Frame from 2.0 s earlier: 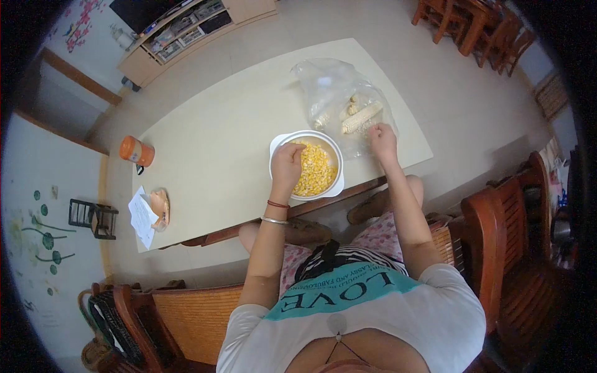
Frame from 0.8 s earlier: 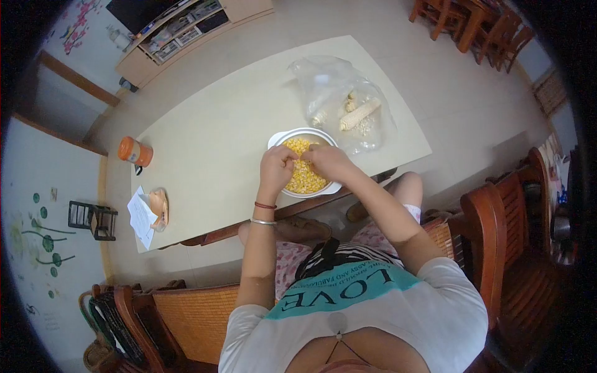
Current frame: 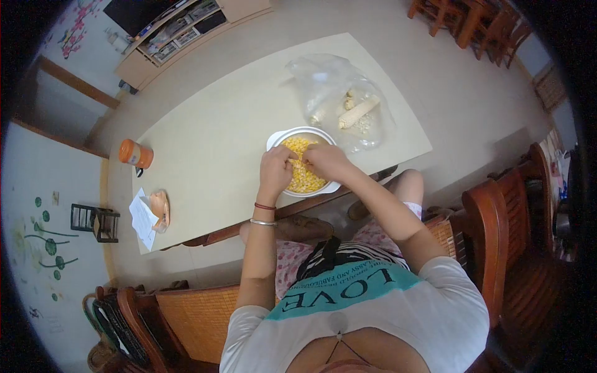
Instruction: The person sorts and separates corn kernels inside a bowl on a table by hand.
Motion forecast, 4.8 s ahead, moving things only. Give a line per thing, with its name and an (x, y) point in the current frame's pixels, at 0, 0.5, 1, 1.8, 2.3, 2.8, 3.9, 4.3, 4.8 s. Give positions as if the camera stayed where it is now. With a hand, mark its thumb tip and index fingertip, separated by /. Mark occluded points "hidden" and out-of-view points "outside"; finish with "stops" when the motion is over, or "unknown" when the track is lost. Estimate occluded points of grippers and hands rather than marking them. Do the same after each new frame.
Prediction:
left hand: (287, 161)/(293, 158) (297, 158)/(297, 152) (298, 151)/(298, 149) (297, 150)/(297, 147) (297, 148)/(294, 145) (296, 148)/(292, 144) (301, 155)/(300, 150) (296, 151)/(295, 147) (285, 146)/(286, 142)
right hand: (311, 162)/(311, 161) (303, 158)/(304, 156) (305, 154)/(306, 151) (306, 150)/(309, 149) (363, 116)/(364, 117) (337, 129)/(337, 127) (303, 155)/(308, 153) (350, 120)/(349, 125) (366, 124)/(368, 126)

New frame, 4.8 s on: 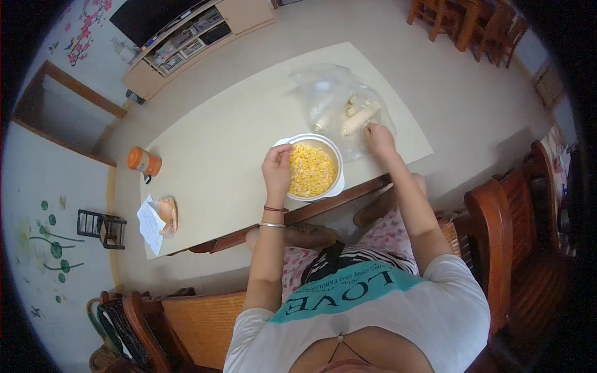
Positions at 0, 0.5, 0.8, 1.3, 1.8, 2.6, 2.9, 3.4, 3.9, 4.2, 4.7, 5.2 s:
left hand: (289, 152)/(290, 148) (303, 163)/(304, 160) (300, 165)/(298, 166) (295, 166)/(295, 165) (294, 166)/(295, 163) (300, 164)/(304, 165) (303, 164)/(305, 162) (294, 155)/(294, 151) (293, 155)/(295, 151) (292, 156)/(295, 151) (301, 157)/(302, 149) (301, 158)/(301, 154)
right hand: (367, 130)/(369, 132) (344, 138)/(344, 135) (314, 158)/(311, 157) (316, 155)/(313, 153) (324, 167)/(324, 167) (318, 153)/(319, 152) (318, 153)/(319, 151) (316, 145)/(315, 145) (314, 160)/(313, 158) (317, 166)/(315, 163) (311, 157)/(310, 157) (310, 158)/(308, 156)

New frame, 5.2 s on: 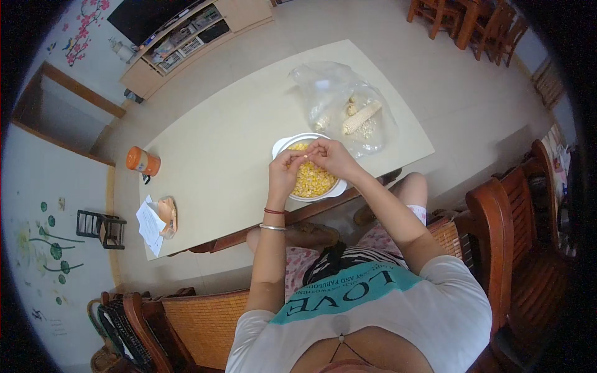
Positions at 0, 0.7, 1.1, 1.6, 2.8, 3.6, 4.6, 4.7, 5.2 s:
left hand: (302, 158)/(302, 154) (304, 159)/(304, 157) (305, 159)/(305, 157) (307, 162)/(305, 161) (312, 162)/(310, 163) (305, 158)/(306, 158) (310, 165)/(319, 163) (295, 157)/(303, 154) (291, 161)/(295, 157)
right hand: (311, 158)/(309, 156) (313, 159)/(314, 159) (312, 162)/(313, 160) (315, 159)/(315, 159) (327, 143)/(326, 141) (327, 147)/(326, 142) (327, 148)/(325, 145) (327, 147)/(325, 144) (311, 161)/(314, 161)

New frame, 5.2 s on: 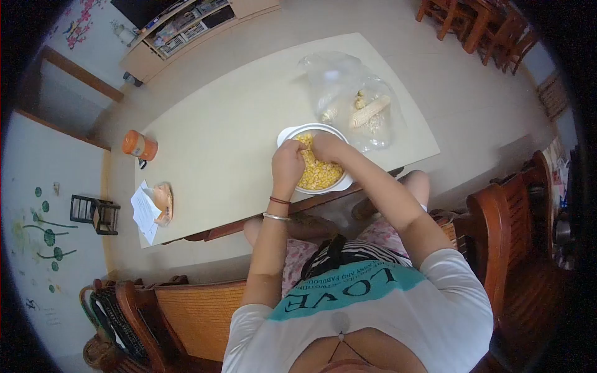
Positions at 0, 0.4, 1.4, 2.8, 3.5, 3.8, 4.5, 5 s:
left hand: (297, 151)/(301, 147) (296, 150)/(301, 146) (303, 159)/(308, 156) (314, 162)/(311, 162) (320, 172)/(318, 166) (322, 169)/(319, 165) (306, 153)/(304, 153) (303, 151)/(300, 153)
right hand: (316, 152)/(319, 152) (300, 147)/(306, 146) (310, 156)/(309, 160) (303, 142)/(304, 156) (303, 142)/(310, 159) (303, 144)/(305, 158) (308, 151)/(307, 159) (311, 155)/(310, 162)

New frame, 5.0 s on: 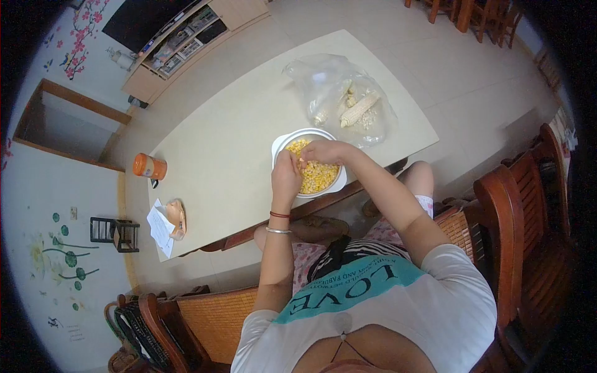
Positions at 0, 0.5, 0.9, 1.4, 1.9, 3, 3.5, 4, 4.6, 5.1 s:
left hand: (295, 157)/(293, 160) (314, 131)/(313, 132) (337, 113)/(338, 110) (296, 164)/(299, 162) (301, 162)/(301, 163) (305, 167)/(304, 166) (322, 174)/(322, 168) (300, 156)/(301, 154) stops
right hand: (304, 160)/(304, 167) (303, 159)/(297, 154) (306, 160)/(301, 149) (307, 159)/(311, 160) (312, 161)/(312, 163) (312, 160)/(308, 165) (316, 160)/(313, 165) (305, 156)/(306, 162) (305, 156)/(307, 160) (308, 156)/(311, 159)

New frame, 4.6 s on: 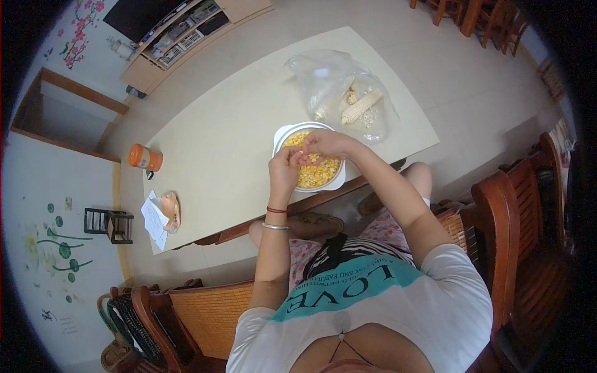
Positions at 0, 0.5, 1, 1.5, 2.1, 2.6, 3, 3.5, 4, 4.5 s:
left hand: (300, 153)/(299, 150) (301, 152)/(303, 153) (298, 151)/(301, 150) (302, 149)/(304, 149) (301, 147)/(302, 145) (301, 147)/(303, 143) (323, 168)/(322, 164) (311, 153)/(310, 151) stops
right hand: (304, 152)/(306, 156) (307, 152)/(310, 155) (306, 151)/(307, 152) (308, 149)/(308, 151) (312, 136)/(311, 138) (376, 112)/(377, 112) (373, 115)/(374, 110) (354, 124)/(352, 128) (314, 149)/(316, 150) (315, 154)/(316, 151)

